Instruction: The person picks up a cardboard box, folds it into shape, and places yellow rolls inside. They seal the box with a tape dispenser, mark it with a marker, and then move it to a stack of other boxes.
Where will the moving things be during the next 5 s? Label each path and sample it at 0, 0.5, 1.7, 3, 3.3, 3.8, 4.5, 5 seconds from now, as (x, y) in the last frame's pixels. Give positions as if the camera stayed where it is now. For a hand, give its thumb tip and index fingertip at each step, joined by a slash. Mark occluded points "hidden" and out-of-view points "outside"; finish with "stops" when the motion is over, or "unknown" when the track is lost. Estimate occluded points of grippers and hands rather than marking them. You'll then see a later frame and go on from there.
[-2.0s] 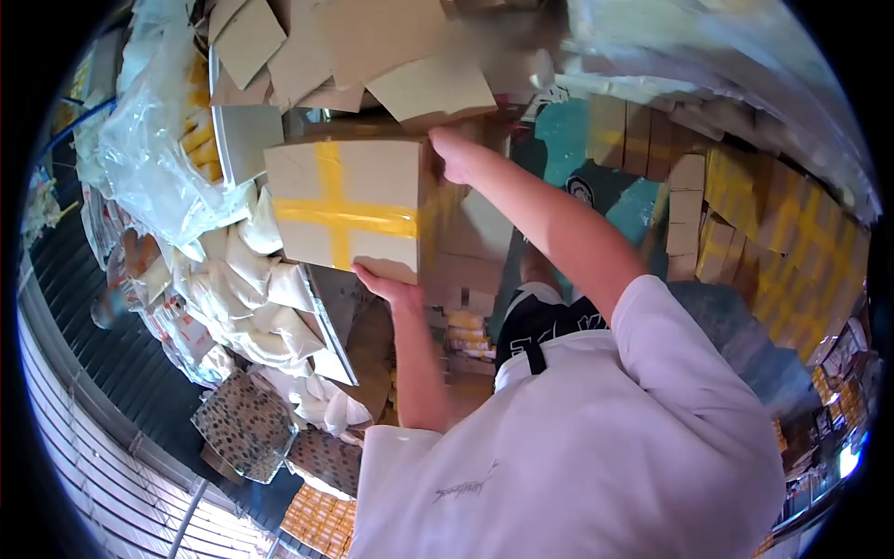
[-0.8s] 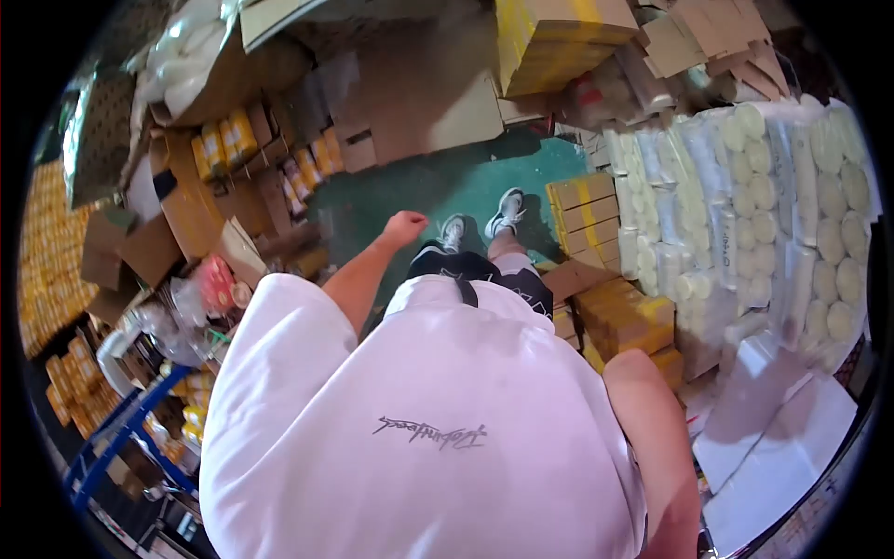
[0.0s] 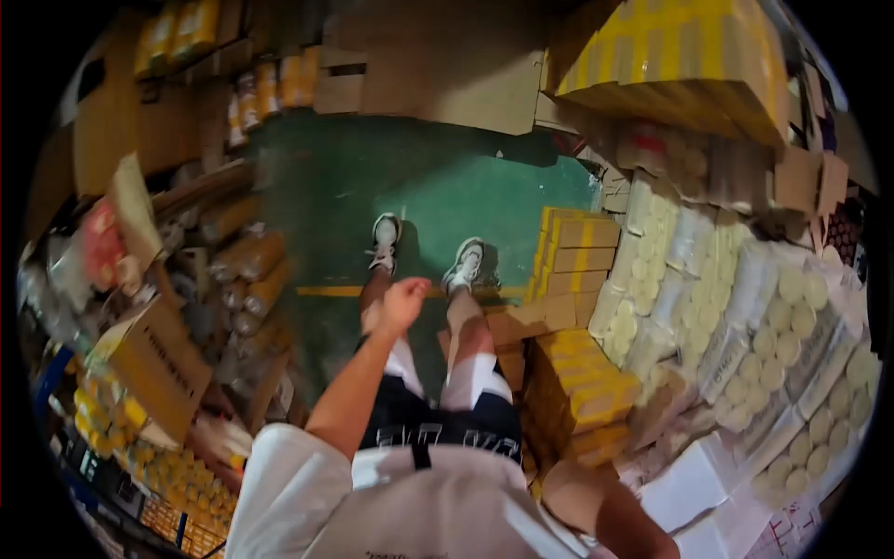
left hand: (421, 285)/(424, 284) (475, 250)/(473, 250) (481, 245)/(481, 243) (480, 251)/(478, 248) (478, 257)/(476, 255) (479, 258)/(476, 258) (480, 256)/(478, 255) (476, 245)/(478, 255)
right hand: (519, 395)/(511, 395) (486, 291)/(479, 296) (557, 208)/(537, 201) (556, 219)/(536, 211) (567, 225)/(545, 214) (537, 227)/(516, 219) (527, 217)/(507, 211) (495, 292)/(494, 292)

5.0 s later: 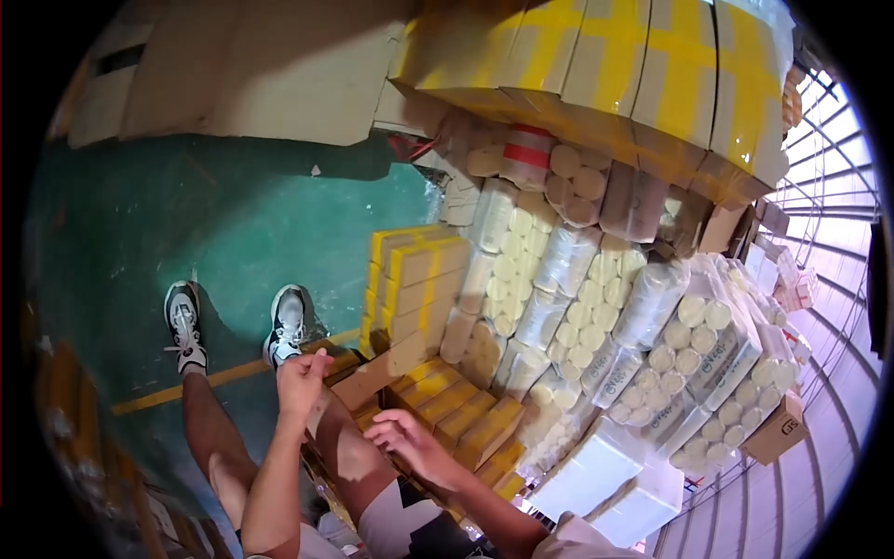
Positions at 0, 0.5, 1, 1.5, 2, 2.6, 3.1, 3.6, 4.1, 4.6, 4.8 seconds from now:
left hand: (321, 351)/(326, 360) (185, 511)/(192, 501) outside outside outside unknown
right hand: (390, 442)/(381, 431) (370, 458)/(367, 449) (419, 479)/(412, 471) unknown

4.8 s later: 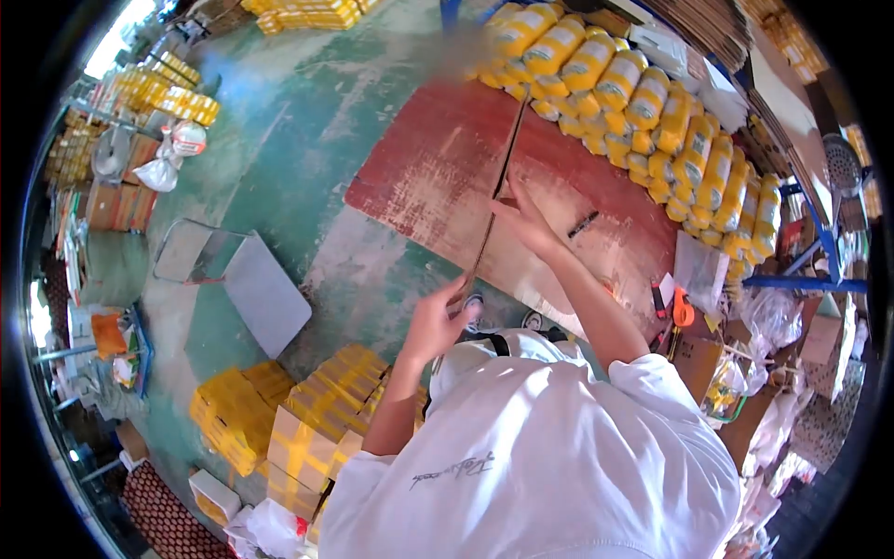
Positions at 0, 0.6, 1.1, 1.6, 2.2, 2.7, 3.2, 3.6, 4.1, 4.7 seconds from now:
plain brown cardboard box: (496, 203) (490, 233) (469, 172) (529, 164) (517, 170) (514, 180) (515, 170) (522, 164) (528, 187) (533, 201)
left hand: (474, 310)/(466, 270) (438, 285)/(439, 263) (404, 218)/(398, 198) (522, 231)/(516, 223) (453, 159)/(449, 139) (468, 200)/(482, 173) (455, 169)/(466, 168) (531, 123)/(525, 78) (508, 201)/(515, 172) (497, 171)/(472, 153)
right hand: (490, 202)/(510, 166) (523, 220)/(529, 184) (583, 159)/(566, 133) (583, 111)/(575, 97) (567, 180)/(580, 175) (568, 256)/(559, 210) (571, 212)/(579, 190) (563, 200)/(585, 197) (576, 205)/(597, 195) (580, 223)/(609, 211)

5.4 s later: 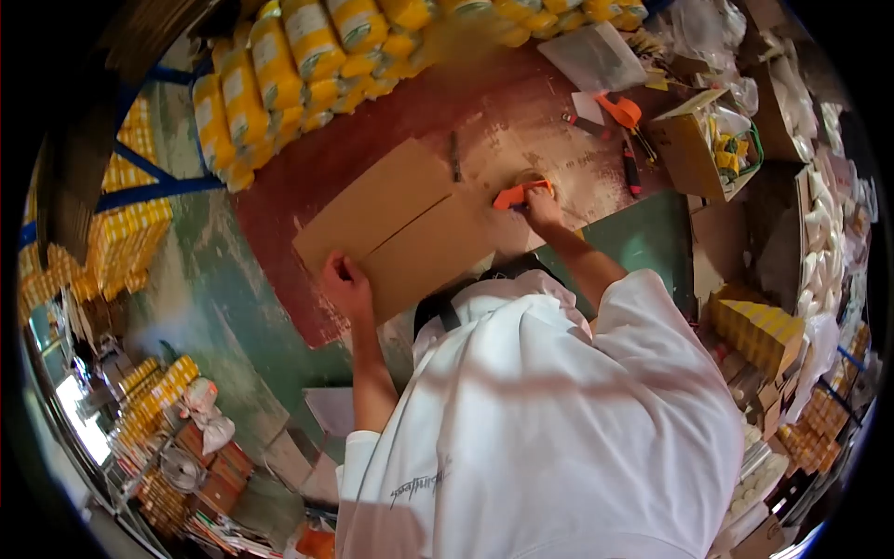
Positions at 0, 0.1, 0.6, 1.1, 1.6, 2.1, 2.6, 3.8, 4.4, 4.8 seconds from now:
orange tape dispenser: (524, 193) (526, 189) (381, 272) (350, 274) (325, 284) (354, 265) (344, 269) (349, 264) (355, 260) (412, 226)
left hand: (340, 261)/(336, 251) (337, 262)/(334, 251) (347, 261)/(339, 249) (330, 284)/(337, 271) (319, 280)/(332, 270) (314, 282)/(318, 283) (287, 313)/(296, 313) (327, 299)/(309, 301) (361, 291)/(311, 284) (364, 288)/(314, 280)
right hand: (517, 209)/(525, 193) (522, 207)/(529, 195) (416, 271)/(390, 260) (372, 280)/(369, 255) (340, 293)/(342, 254) (363, 273)/(371, 241) (354, 272)/(366, 246) (357, 269)/(380, 233) (366, 263)/(372, 230) (424, 229)/(440, 209)

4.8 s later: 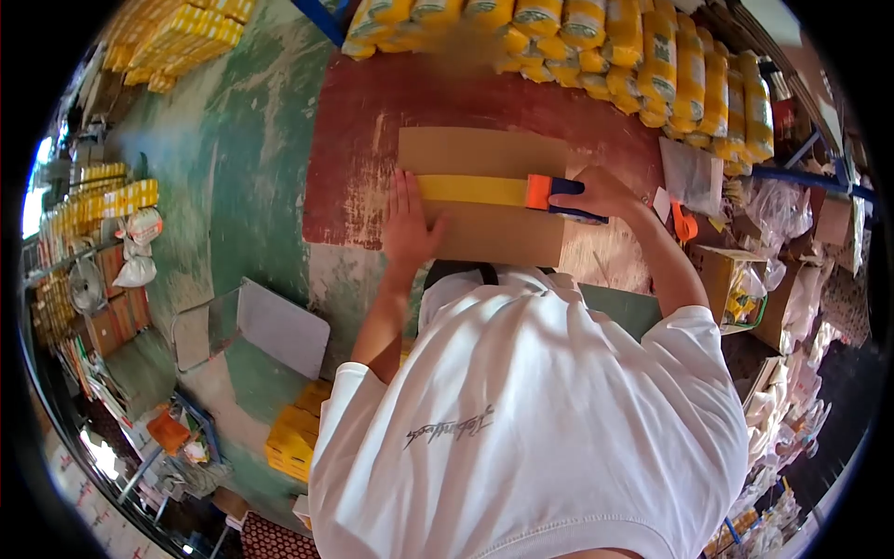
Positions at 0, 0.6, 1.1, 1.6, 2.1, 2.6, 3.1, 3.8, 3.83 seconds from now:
plain brown cardboard box: (482, 196) (482, 193) (482, 193) (499, 188) (512, 187) (532, 189) (523, 193) (512, 188) (510, 186)
orange tape dispenser: (556, 194) (578, 199) (577, 198) (595, 202) (614, 213) (598, 210) (614, 231) stops
left hand: (445, 213)/(408, 173) (454, 209)/(421, 169) (576, 236)/(558, 181) (581, 235)/(568, 180) (580, 231)/(569, 179) (590, 198)/(578, 161) (550, 176)/(523, 145) (424, 168)/(427, 170) (425, 168)/(426, 170)
right hand: (556, 203)/(566, 198) (575, 206)/(589, 209) (577, 205)/(589, 206) (598, 210)/(609, 214) (615, 220)/(624, 225) (597, 217)/(609, 222) (607, 242)/(615, 234) (559, 178)/(548, 182) (558, 180)/(547, 183)

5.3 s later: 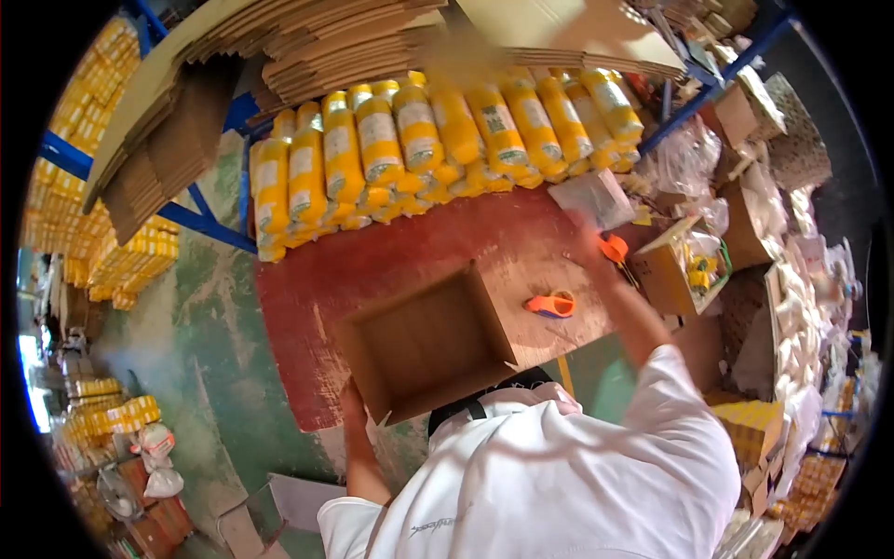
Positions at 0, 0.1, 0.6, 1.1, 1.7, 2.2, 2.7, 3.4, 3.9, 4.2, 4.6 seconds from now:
plain brown cardboard box: (426, 345) (424, 344) (424, 344) (424, 344) (424, 344) (407, 337) stops
yellow roll with white label: (612, 106) (612, 106) (620, 123) (522, 277) (393, 351) (381, 352) stops
yellow roll with white label: (271, 184) (271, 184) (271, 184) (270, 183) (286, 329) (410, 345) (407, 325) (411, 335) (409, 336) (407, 332) (404, 324)
yellow roll with white label: (306, 175) (306, 175) (306, 175) (306, 175) (306, 175) (306, 175) (306, 175) (304, 173) (304, 206) (411, 333) (439, 325)
left hand: (353, 377)/(360, 371) (337, 385)/(342, 381) (275, 337)/(282, 332) (286, 183)/(269, 179) (285, 362)/(292, 337) (418, 341)/(420, 343) (429, 334)/(399, 340) (321, 176)/(292, 183) (304, 220)/(295, 214) (411, 354)/(418, 342) (443, 319)/(444, 323)
right hand: (561, 226)/(565, 213) (595, 155)/(611, 143) (605, 107)/(621, 93) (549, 278)/(540, 289) (388, 363)/(408, 348) (468, 354)/(473, 348) (466, 361)/(480, 353) (406, 344)/(419, 312) (410, 345)/(413, 315) (423, 310)/(414, 318) (488, 331)/(487, 302)

